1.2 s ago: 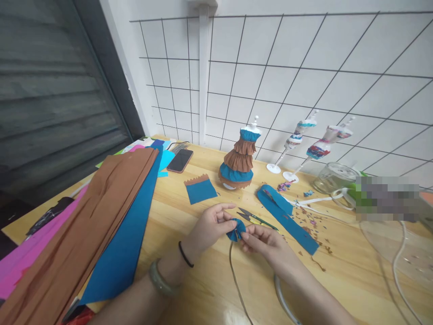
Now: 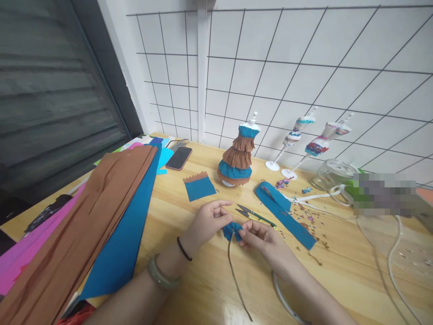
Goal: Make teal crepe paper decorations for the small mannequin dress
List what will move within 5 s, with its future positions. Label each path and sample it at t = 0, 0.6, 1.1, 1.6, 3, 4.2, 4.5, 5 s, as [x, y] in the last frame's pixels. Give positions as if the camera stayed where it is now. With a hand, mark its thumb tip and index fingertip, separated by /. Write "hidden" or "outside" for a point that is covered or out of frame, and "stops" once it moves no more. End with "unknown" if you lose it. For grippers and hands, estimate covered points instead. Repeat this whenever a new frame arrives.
small teal pleated crepe paper bow: [233, 231] [236, 230] [236, 230] [237, 227] [237, 226] [244, 236] [241, 227] [242, 222]
left hand: [235, 216]/[233, 203] [238, 223]/[237, 205] [237, 222]/[237, 205] [240, 224]/[237, 204] [238, 233]/[240, 204] [244, 238]/[243, 207] [241, 225]/[236, 203] [240, 223]/[236, 204]
right hand: [239, 229]/[242, 234] [242, 226]/[242, 226] [242, 227]/[244, 230] [243, 227]/[245, 230] [243, 225]/[243, 222] [245, 224]/[243, 229] [245, 221]/[240, 218] [246, 224]/[247, 211]

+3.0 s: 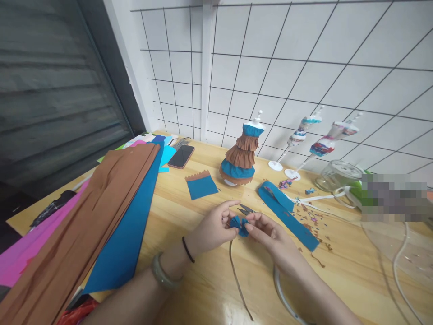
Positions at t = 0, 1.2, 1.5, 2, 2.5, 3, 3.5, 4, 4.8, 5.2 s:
small teal pleated crepe paper bow: [239, 226] [246, 235] [243, 227] [245, 222] [245, 223] [256, 199] [246, 179] [240, 178] stops
left hand: [240, 233]/[243, 204] [246, 238]/[245, 207] [244, 225]/[238, 202] [243, 223]/[238, 203] [245, 225]/[240, 202] [226, 194]/[227, 193] [236, 179]/[238, 180] [234, 177]/[238, 177] stops
right hand: [245, 225]/[246, 222] [247, 224]/[245, 229] [247, 221]/[242, 217] [248, 223]/[249, 211] [247, 225]/[248, 212] [260, 201]/[261, 192] [251, 184]/[253, 177] [246, 180]/[249, 174] stops

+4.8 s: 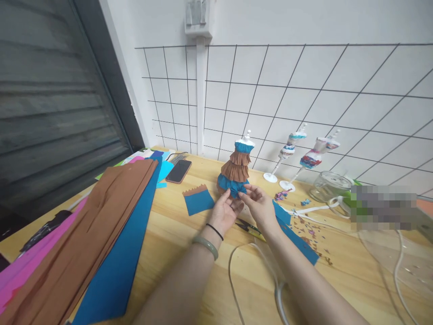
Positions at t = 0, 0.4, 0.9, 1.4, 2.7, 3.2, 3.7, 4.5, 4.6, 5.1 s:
left hand: [230, 189]/[234, 191] [229, 190]/[233, 191] [229, 190]/[234, 190] [228, 190]/[233, 190] [233, 193]/[234, 192] [234, 193]/[233, 193] [235, 195]/[233, 193] stops
right hand: [239, 192]/[244, 187] [238, 194]/[243, 188] [240, 190]/[243, 186] [242, 189]/[243, 185] [242, 189]/[241, 184] [242, 190]/[240, 185] [241, 191]/[240, 186] [311, 246]/[301, 245] [314, 261]/[305, 259] [322, 268]/[311, 264]

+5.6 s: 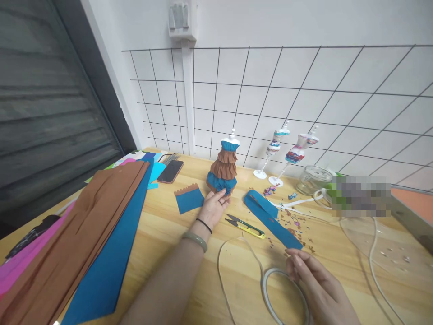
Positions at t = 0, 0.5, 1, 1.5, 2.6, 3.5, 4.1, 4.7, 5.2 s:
left hand: [226, 191]/[222, 191] [226, 191]/[221, 191] [226, 191]/[223, 189] [218, 185]/[222, 186] [214, 185]/[218, 187] [230, 201]/[224, 196] [219, 204]/[217, 219] [202, 215]/[200, 218] [170, 195]/[177, 205]
right hand: [295, 260]/[287, 256] [233, 205]/[226, 193] [230, 195]/[225, 189] [231, 194]/[228, 188] [291, 268]/[284, 255] [292, 273]/[281, 262] [297, 270]/[298, 293] [298, 265]/[294, 256] [307, 245]/[308, 238]

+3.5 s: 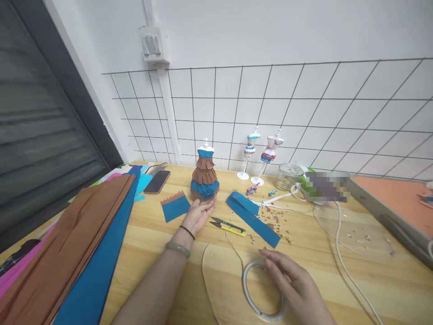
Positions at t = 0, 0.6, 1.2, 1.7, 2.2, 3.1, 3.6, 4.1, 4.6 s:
teal crepe paper square with brown zigzag trim: [175, 207] [175, 207] [175, 207] [175, 207] [175, 207] [187, 225] [203, 274] [202, 269] [201, 259]
left hand: [213, 205]/[207, 201] [201, 209]/[201, 223] [186, 221]/[185, 224] [153, 205]/[161, 214] [148, 205]/[153, 206] [151, 205]/[160, 206] [186, 264]/[202, 241] [189, 251]/[183, 256] [192, 264]/[205, 241]
right hand: [267, 264]/[259, 256] [271, 260]/[274, 282] [274, 256]/[273, 249] [280, 236]/[284, 230] [212, 229]/[209, 225] [203, 231]/[193, 228] [229, 287]/[213, 282] [229, 282]/[217, 273] [226, 278]/[214, 273]

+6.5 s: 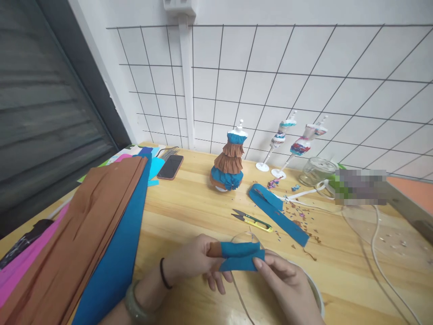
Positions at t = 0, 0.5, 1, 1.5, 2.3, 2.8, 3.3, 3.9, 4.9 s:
teal crepe paper square with brown zigzag trim: [238, 255] [242, 258] [239, 260] [237, 261] [236, 264] [237, 265] [236, 260] [233, 267] [240, 264]
left hand: [233, 265]/[233, 278] [232, 252]/[238, 263] [238, 274]/[232, 263] [232, 257]/[230, 268] [233, 259]/[224, 265] [232, 271]/[234, 247] [238, 264]/[226, 263] [241, 260]/[241, 262] [246, 271]/[250, 255]
right hand: [254, 262]/[248, 266] [255, 260]/[257, 267] [252, 262]/[255, 269] [254, 260]/[256, 265] [254, 261]/[258, 267] [255, 257]/[259, 246] [243, 268]/[240, 261] [239, 263]/[238, 272] [241, 256]/[246, 270]

